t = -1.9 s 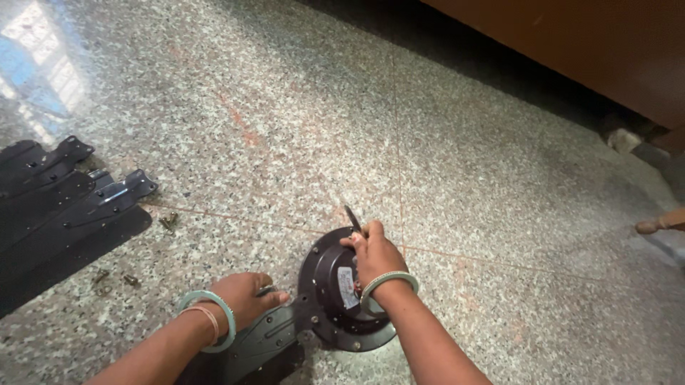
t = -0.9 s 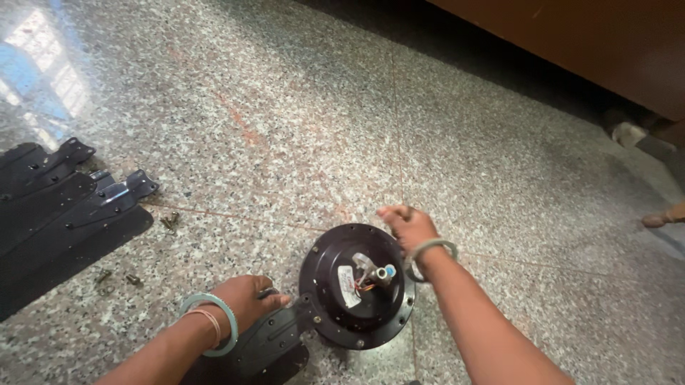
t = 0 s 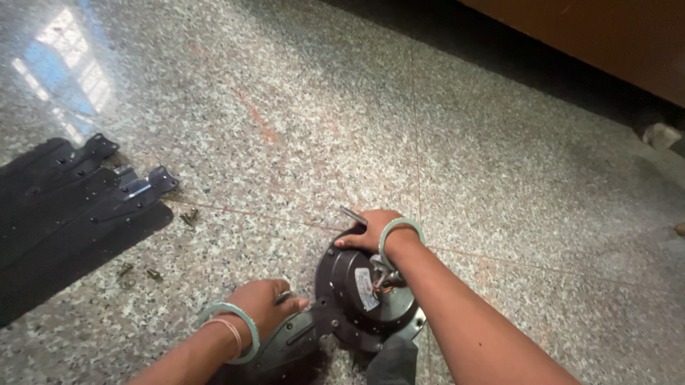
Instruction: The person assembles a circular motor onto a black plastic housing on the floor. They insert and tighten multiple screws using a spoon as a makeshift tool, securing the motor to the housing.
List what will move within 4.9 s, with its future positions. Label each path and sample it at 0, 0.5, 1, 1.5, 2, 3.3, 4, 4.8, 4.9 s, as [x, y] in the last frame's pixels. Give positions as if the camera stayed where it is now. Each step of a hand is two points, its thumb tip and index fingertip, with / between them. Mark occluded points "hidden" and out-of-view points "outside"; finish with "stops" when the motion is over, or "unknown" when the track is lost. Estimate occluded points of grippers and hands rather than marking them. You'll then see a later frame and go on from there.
black fan blade: [273, 351] [270, 354] [269, 356] [268, 354] [266, 351] [260, 354] [262, 363] stops
metal spoon: [359, 218] [355, 219] [356, 218] [356, 219] [354, 220] [314, 225] [348, 270] [359, 264] [352, 266]
left hand: [304, 304]/[284, 309] [307, 304]/[285, 305] [301, 304]/[283, 315] [300, 301]/[285, 304] [301, 305]/[285, 308] [293, 296]/[278, 300] [334, 270]/[333, 261] [329, 260]/[329, 271] [321, 266]/[317, 270]
right hand: [337, 247]/[360, 228] [338, 250]/[358, 231] [337, 249]/[358, 229] [337, 249]/[358, 224] [339, 249]/[358, 227] [309, 251]/[292, 247] [338, 246]/[332, 236] [342, 269]/[345, 259] [338, 276]/[342, 265]

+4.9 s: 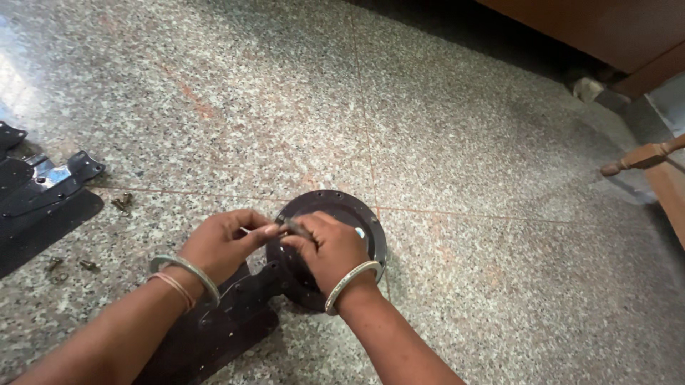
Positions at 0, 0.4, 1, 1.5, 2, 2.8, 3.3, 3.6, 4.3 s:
metal spoon: [300, 230] [308, 258] [305, 261] [307, 263] [309, 268] [350, 227] [353, 214] [352, 220] [346, 218]
small metal screw: [281, 221] hidden hidden hidden hidden hidden [347, 202] [345, 207] [336, 208]
left hand: [272, 235]/[270, 241] [240, 287]/[231, 261] [243, 269]/[237, 259] [243, 268]/[236, 261] [245, 262]/[235, 259] [258, 263]/[266, 241] [262, 274]/[252, 270] [259, 268]/[250, 265] [252, 267]/[267, 244]
right hand: [286, 241]/[290, 230] [298, 256]/[284, 258] [291, 257]/[282, 257] [285, 252]/[283, 242] [285, 255]/[284, 251] [340, 220]/[339, 219] [347, 201]/[348, 204] [345, 207]/[345, 209] [340, 202]/[340, 206]

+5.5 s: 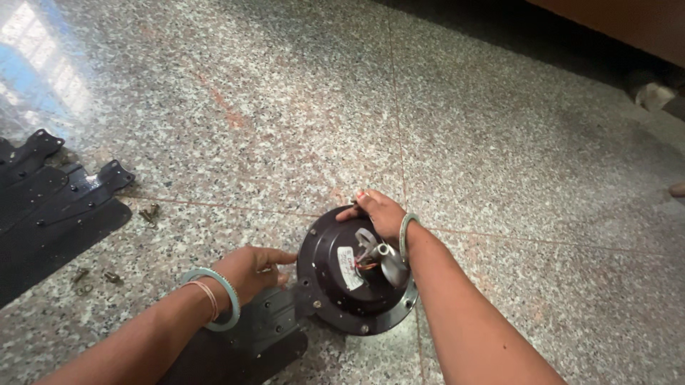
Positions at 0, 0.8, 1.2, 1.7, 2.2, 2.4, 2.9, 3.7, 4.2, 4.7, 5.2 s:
metal spoon: [383, 248] [390, 239] [422, 285] [400, 294] [383, 300] [380, 290] [383, 301] [385, 298] [391, 300] [388, 298] [386, 304]
right hand: [360, 192]/[351, 204] [377, 183]/[367, 197] [390, 196]/[379, 211] [312, 291]/[318, 282] [317, 286]/[319, 282] [313, 282]/[314, 282] [309, 286]/[317, 281] [301, 291]/[316, 281] [313, 291]/[309, 281] [305, 293]/[313, 282] [304, 293]/[311, 285]

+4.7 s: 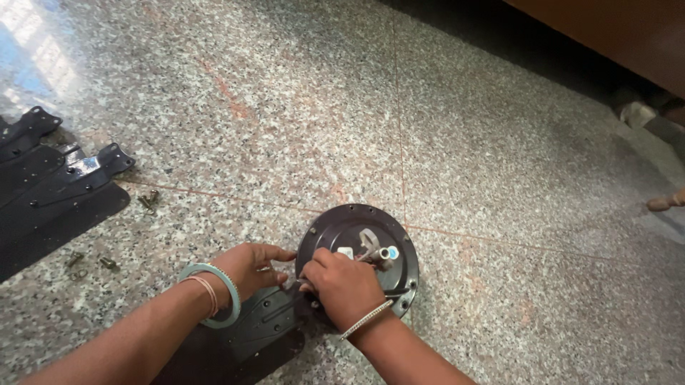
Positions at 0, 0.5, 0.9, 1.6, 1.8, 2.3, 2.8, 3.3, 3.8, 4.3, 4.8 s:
metal spoon: [385, 296] [383, 301] [385, 302] [371, 290] [370, 292] [369, 294] [370, 294] [370, 293] [369, 296] [371, 295] [430, 289]
right hand: [303, 288]/[311, 278] [302, 288]/[309, 280] [300, 294]/[310, 275] [315, 282]/[309, 277] [317, 283]/[308, 277] [315, 285]/[306, 275] [317, 284]/[312, 277] [307, 280]/[315, 280] [317, 283]/[314, 279] [309, 296]/[310, 274] [408, 312]/[398, 293]

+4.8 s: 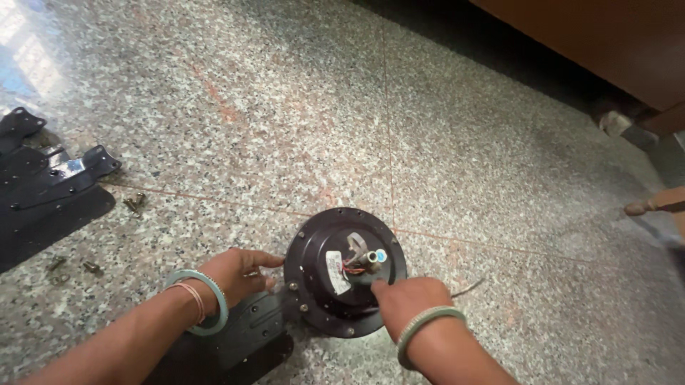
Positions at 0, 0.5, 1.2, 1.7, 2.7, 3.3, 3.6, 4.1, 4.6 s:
metal spoon: [420, 291] [374, 280] [314, 284] [313, 281] [324, 279] [330, 277] [309, 287] stops
right hand: [398, 314]/[388, 296] [389, 287]/[373, 276] [347, 282]/[327, 274] [342, 283]/[333, 275] [330, 298]/[331, 287] [344, 286]/[339, 274] [342, 300]/[336, 296] [341, 297]/[337, 294] [337, 303]/[333, 299]

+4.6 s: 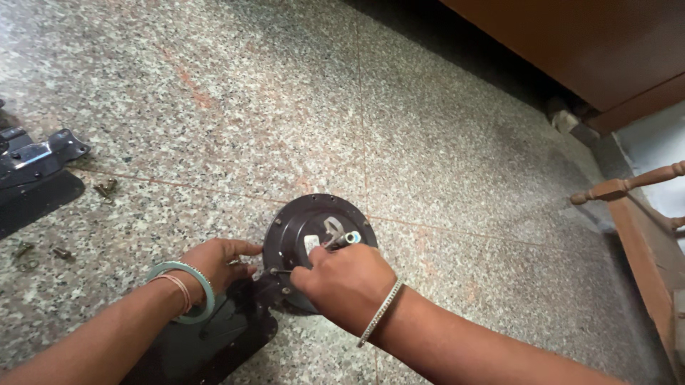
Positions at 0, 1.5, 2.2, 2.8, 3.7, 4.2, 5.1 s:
black fan blade: [212, 334] [220, 332] [220, 332] [220, 332] [226, 327] stops
metal spoon: [287, 272] [285, 261] [277, 269] [282, 259] [271, 276] [272, 269] [283, 264]
right hand: [318, 287]/[314, 283] [310, 277]/[315, 277] [303, 278]/[305, 277] [306, 274]/[315, 270] [295, 294]/[310, 282] [298, 281]/[306, 278] [308, 259]/[306, 258]

